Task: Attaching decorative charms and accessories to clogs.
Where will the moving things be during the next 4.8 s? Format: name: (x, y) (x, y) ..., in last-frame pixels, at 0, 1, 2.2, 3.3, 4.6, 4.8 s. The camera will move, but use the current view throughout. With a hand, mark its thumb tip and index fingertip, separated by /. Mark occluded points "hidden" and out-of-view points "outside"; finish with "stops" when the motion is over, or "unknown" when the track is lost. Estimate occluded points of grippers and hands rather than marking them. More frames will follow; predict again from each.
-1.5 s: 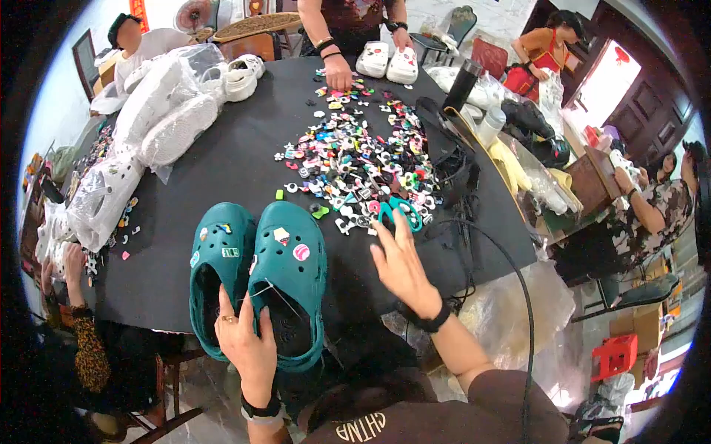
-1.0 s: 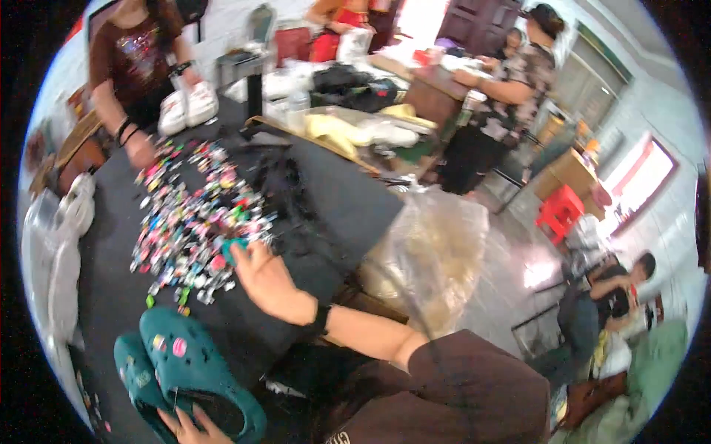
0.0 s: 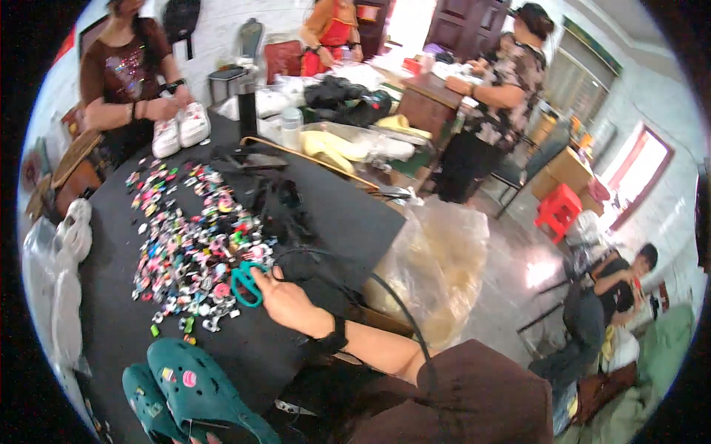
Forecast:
teal clog with flip-flop charm: (148, 405) (148, 405) (148, 405) (148, 405) (153, 442) outside
round black and white charm: hidden hidden hidden (152, 335) (168, 387) (171, 433)
left hand: (206, 432)/(190, 432) (208, 435)/(194, 438) (209, 433)/(200, 432) outside (164, 440)/(151, 428) outside
right hand: (271, 298)/(259, 268) (258, 358)/(247, 345) (186, 299)/(181, 298) (152, 333)/(147, 332) (173, 388)/(165, 384) (182, 432)/(166, 423)

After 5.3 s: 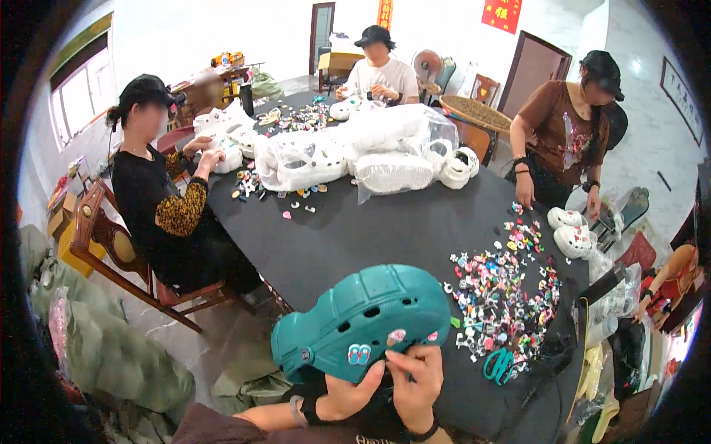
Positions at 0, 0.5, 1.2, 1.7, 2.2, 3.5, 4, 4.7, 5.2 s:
teal clog with flip-flop charm: (361, 320) (348, 310) (323, 277) (338, 297) (364, 309) (351, 322) (385, 337) outside outside
teal clog with pink round charm: (435, 327) (435, 327) (435, 327) (408, 345) (415, 336) (410, 325) (444, 332) (520, 420) outside
round black and white charm: (386, 357) (377, 347) (332, 264) (344, 281) (377, 281) (361, 303) (425, 338) (496, 413) hidden
left hand: (382, 364)/(371, 347) (370, 345)/(363, 332) (335, 289)/(337, 270) (344, 302)/(350, 283) (327, 324)/(334, 302) (346, 381)/(318, 338) (365, 435)/(363, 391) (396, 360)/(406, 352) (395, 344)/(401, 337)
right hand: (387, 362)/(390, 354) (384, 361)/(387, 332) (392, 361)/(430, 328) (430, 375)/(441, 341) (440, 359)/(447, 343) (358, 363)/(397, 342) (398, 404)/(424, 376) outside outside

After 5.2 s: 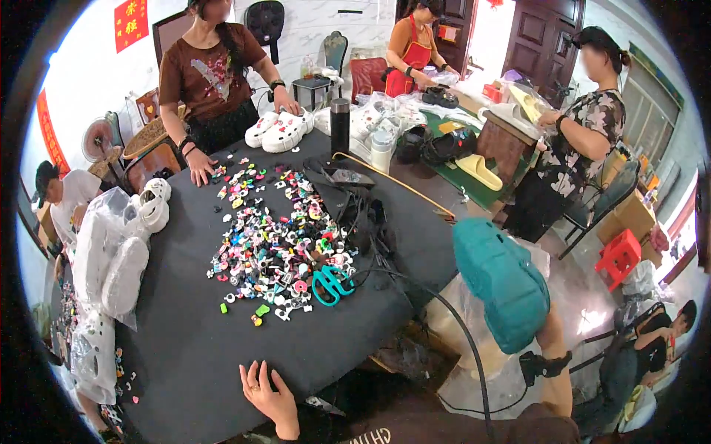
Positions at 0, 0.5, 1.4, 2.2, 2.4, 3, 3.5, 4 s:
teal clog with flip-flop charm: (500, 286) (459, 122) (404, 126) hidden hidden hidden hidden hidden
teal clog with pink round charm: (527, 272) (479, 115) (424, 113) hidden hidden hidden hidden hidden
left hand: (270, 375)/(265, 367) (266, 372)/(261, 366) (272, 367)/(267, 360) outside outside outside outside outside
right hand: (536, 300)/(528, 290) (478, 129)/(473, 128) (454, 310)/(453, 305) (297, 359)/(292, 357) (298, 354)/(295, 349) (297, 401)/(290, 398) outside outside

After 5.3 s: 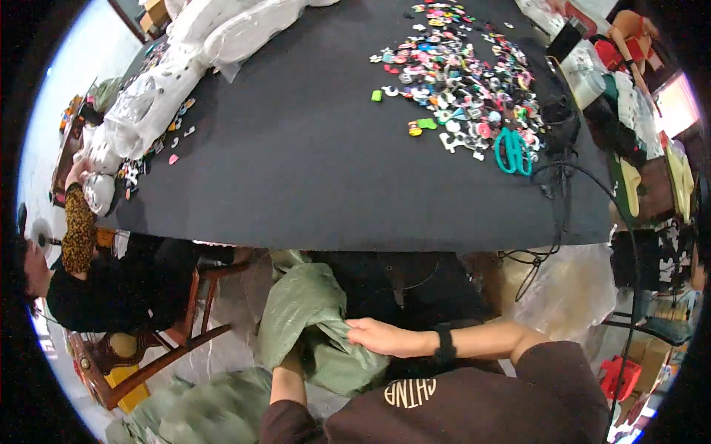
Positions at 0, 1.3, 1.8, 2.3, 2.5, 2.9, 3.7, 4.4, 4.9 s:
green woven sack: (314, 327) (333, 337) stops
clear plastic shoe bag: hidden (333, 120) (400, 145) (375, 158) (398, 214) (407, 209) (379, 206) (309, 253) (213, 336)
cream clog with red and yellow charms: hidden (354, 230) (376, 180) (363, 178) (353, 221) (353, 222) (330, 228) (364, 309) (378, 345)
cream clog with blue and pink charms: hidden (270, 70) (386, 95) (376, 99) (412, 156) (413, 156) (406, 153) (437, 229) (430, 249)
left hand: (289, 321)/(287, 316) (111, 52)/(136, 5) (317, 195)/(252, 145) (318, 180)/(275, 155) (293, 205)/(278, 174) (286, 211)/(273, 176) (225, 231)/(219, 212) (141, 265)/(158, 239) (123, 362)/(123, 344)
right hand: (346, 337)/(346, 345) (388, 292)/(388, 223) (510, 241)/(492, 224) (485, 176)/(469, 165) (480, 310)/(456, 282) (505, 294)/(482, 277) (395, 226)/(401, 199) (456, 297)/(457, 281) (476, 310)/(477, 298)

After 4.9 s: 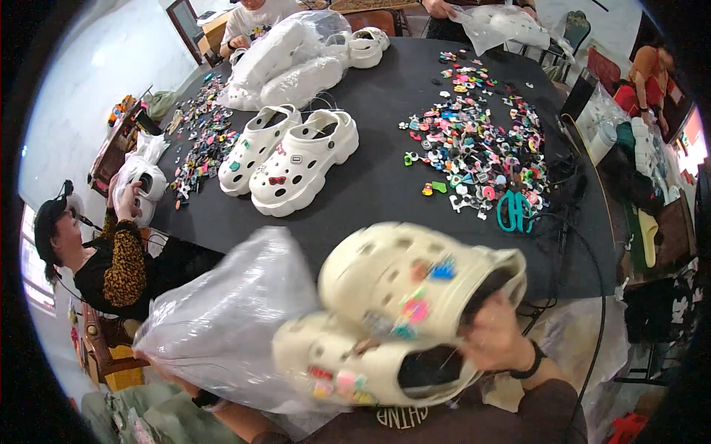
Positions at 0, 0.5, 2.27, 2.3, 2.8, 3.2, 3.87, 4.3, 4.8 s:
teal-handled scissors: (513, 211) (513, 211) (513, 211) (513, 211) (513, 211) (513, 211) (511, 201) (554, 246) (471, 352)
clear plastic shoe bag: (233, 327) (280, 307) (656, 178) stops
cream clog with red and yellow charms: (372, 364) (384, 204) (384, 204) (384, 204) (379, 201) (368, 217) (369, 228) stops
cream clog with blue and pink charms: (420, 283) (455, 179) (467, 187) (467, 187) (450, 185) (452, 221) stops
left hand: (137, 332)/(140, 319) (179, 366)/(162, 349) (418, 300)/(432, 281) (424, 294)/(437, 275) (458, 274)/(455, 235) (396, 309)/(407, 306) (388, 291)/(392, 272) (428, 315)/(434, 300) (378, 339)/(379, 334)
right hand: (460, 343)/(459, 331) (448, 223)/(458, 200) (570, 293)/(559, 294) (548, 304)/(540, 309) (497, 221)/(509, 197) (490, 257)/(495, 230) (513, 208)/(518, 185) (571, 261)/(539, 236) (482, 375)/(455, 341)

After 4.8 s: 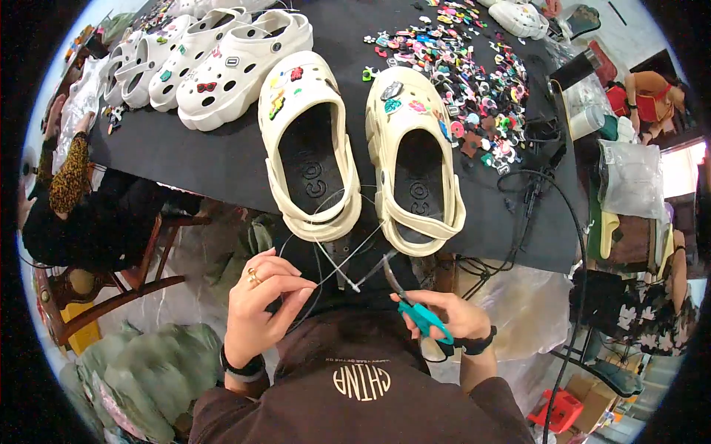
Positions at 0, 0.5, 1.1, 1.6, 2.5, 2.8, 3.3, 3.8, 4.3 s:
teal-handled scissors: (416, 311) (406, 285) (468, 309) (483, 294) (443, 164) (268, 34) (241, 24) (390, 10) (451, 102)
left hand: (308, 291)/(309, 286) (317, 299)/(317, 294) (161, 356)/(167, 357) (166, 50)/(153, 33) outside outside outside unknown
right hand: (427, 340)/(398, 296) (407, 312)/(386, 265) (486, 319)/(442, 300) (508, 310)/(458, 282) (508, 147)/(386, 140) outside/(234, 28) outside/(229, 21) (370, 2)/outside (467, 111)/(467, 95)

